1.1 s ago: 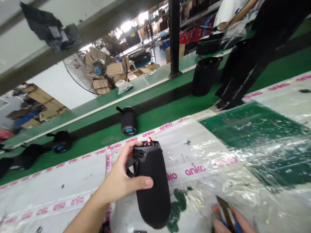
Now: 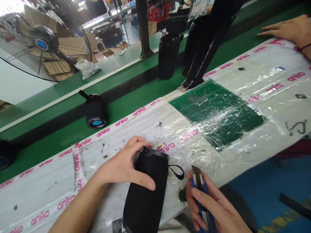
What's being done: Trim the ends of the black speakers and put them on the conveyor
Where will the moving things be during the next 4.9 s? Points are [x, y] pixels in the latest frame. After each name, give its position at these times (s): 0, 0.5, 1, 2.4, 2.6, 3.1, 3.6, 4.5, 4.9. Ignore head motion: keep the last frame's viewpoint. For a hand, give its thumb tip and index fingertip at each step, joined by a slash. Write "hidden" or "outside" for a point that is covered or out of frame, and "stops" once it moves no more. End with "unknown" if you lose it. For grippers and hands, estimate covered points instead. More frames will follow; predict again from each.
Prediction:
black cylindrical speaker with strap: [147, 193] [145, 203] [146, 199] [146, 195] [146, 195] [144, 196] [145, 195] [139, 200] [146, 205]
blue utility knife: [202, 198] [189, 191] [178, 185] [179, 184] [179, 185] [173, 184] [172, 182] [236, 197] [191, 198]
left hand: [156, 187]/[154, 149] [163, 193]/[158, 174] [162, 191]/[160, 171] [161, 187]/[158, 170] [161, 187]/[158, 169] [160, 188]/[156, 169] [158, 189]/[157, 171] [158, 187]/[150, 164] [144, 187]/[157, 158]

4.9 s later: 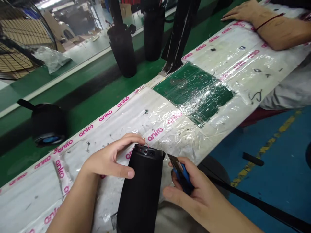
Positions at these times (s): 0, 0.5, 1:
black cylindrical speaker with strap: [141, 193] [140, 208] [143, 200]
blue utility knife: [182, 175] [182, 178] [168, 172]
left hand: [137, 177]/[146, 145] [160, 179]/[141, 169] [163, 201]/[151, 163]
right hand: [166, 181]/[167, 174] [171, 178]/[166, 166] [172, 171]/[163, 163]

